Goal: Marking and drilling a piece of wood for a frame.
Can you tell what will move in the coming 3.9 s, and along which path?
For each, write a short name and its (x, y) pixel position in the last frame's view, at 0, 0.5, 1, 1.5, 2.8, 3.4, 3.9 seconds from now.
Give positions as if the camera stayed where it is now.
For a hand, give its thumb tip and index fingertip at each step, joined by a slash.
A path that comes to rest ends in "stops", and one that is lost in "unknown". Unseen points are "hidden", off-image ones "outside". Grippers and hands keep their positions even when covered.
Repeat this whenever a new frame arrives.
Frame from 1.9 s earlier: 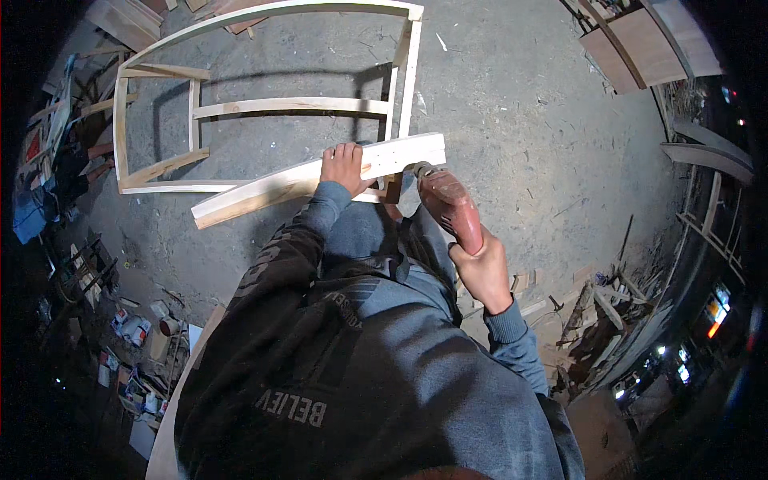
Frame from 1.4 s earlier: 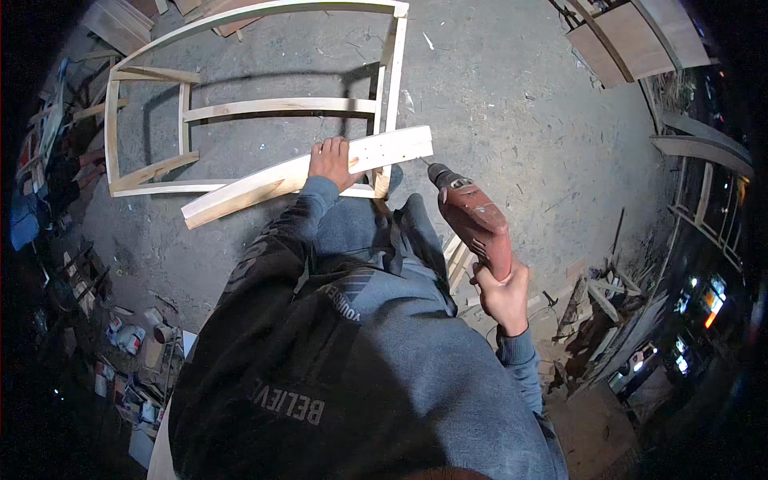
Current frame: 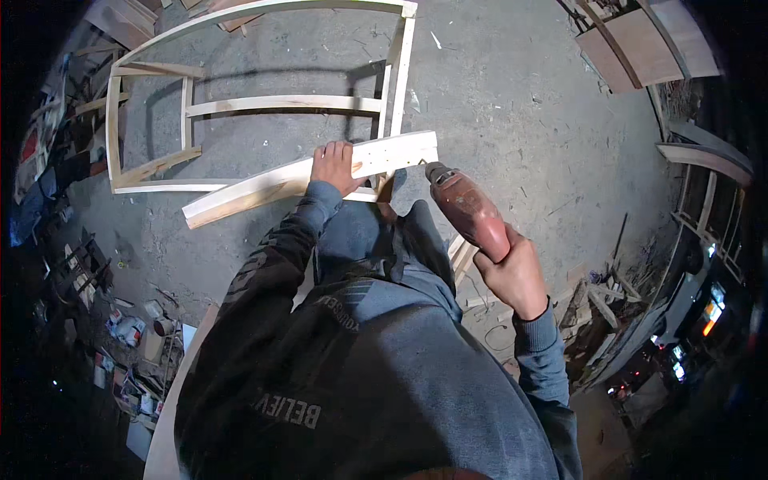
red electric drill: (468, 212) (464, 206) (460, 205) (459, 206) (454, 203) (452, 199) (456, 204)
right hand: (482, 254)/(492, 233) (477, 248)/(487, 227) (472, 245)/(483, 224) (470, 251)/(482, 227) (467, 246)/(477, 219) (463, 240)/(473, 217) (466, 246)/(474, 229)

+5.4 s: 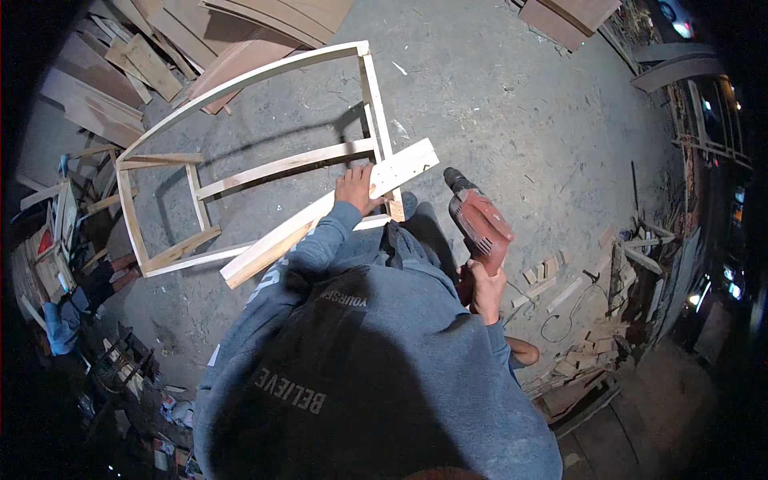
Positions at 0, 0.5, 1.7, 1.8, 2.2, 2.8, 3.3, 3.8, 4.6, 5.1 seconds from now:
red electric drill: (480, 222) (439, 220) (439, 226) (439, 226) (462, 230) (456, 233) (459, 222) stops
left hand: (382, 200)/(370, 166) (420, 150)/(434, 161) (424, 152)/(424, 164) (420, 150)/(425, 163) (411, 158)/(439, 179) (436, 175)/(443, 191) (439, 173)/(449, 189) (437, 169)/(446, 186) (439, 170)/(447, 187) (442, 171)/(443, 181)
right hand: (470, 261)/(470, 259) (448, 270)/(469, 229) (467, 262)/(470, 223) (467, 262)/(470, 224) (473, 281)/(483, 237) (472, 277)/(486, 230) (475, 261)/(489, 218) (476, 255)/(489, 212) (475, 252)/(488, 212) (477, 259)/(488, 215)

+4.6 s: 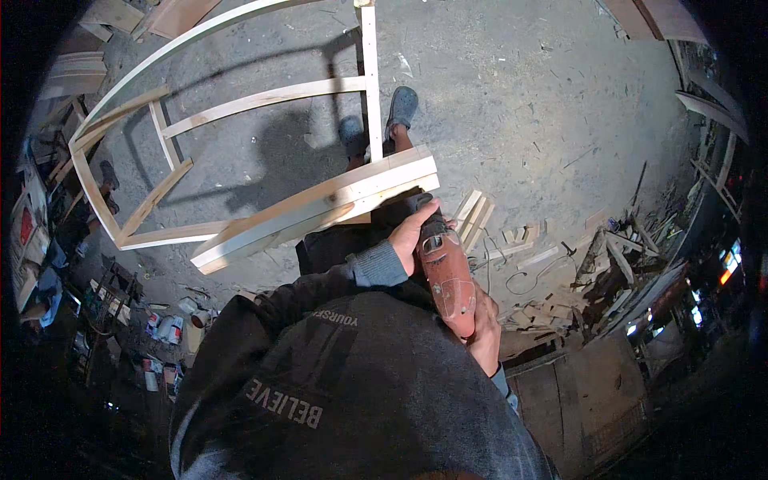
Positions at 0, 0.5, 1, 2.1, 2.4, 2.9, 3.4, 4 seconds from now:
red electric drill: (445, 271) (445, 267) (447, 267) (452, 265) (448, 260) (447, 259) (451, 249) (488, 268)
left hand: (436, 198)/(440, 213) (439, 192)/(438, 200) (442, 195)/(439, 200) (446, 201)/(444, 207) (416, 211)/(398, 201) (436, 176)/(436, 191) (442, 172)/(446, 190) (389, 204)/(394, 211)
right hand: (445, 320)/(474, 280) (447, 318)/(474, 274) (445, 316)/(473, 276) (459, 314)/(482, 273) (449, 315)/(477, 275) (454, 313)/(473, 274) (463, 299)/(486, 254) (488, 317)/(486, 301)

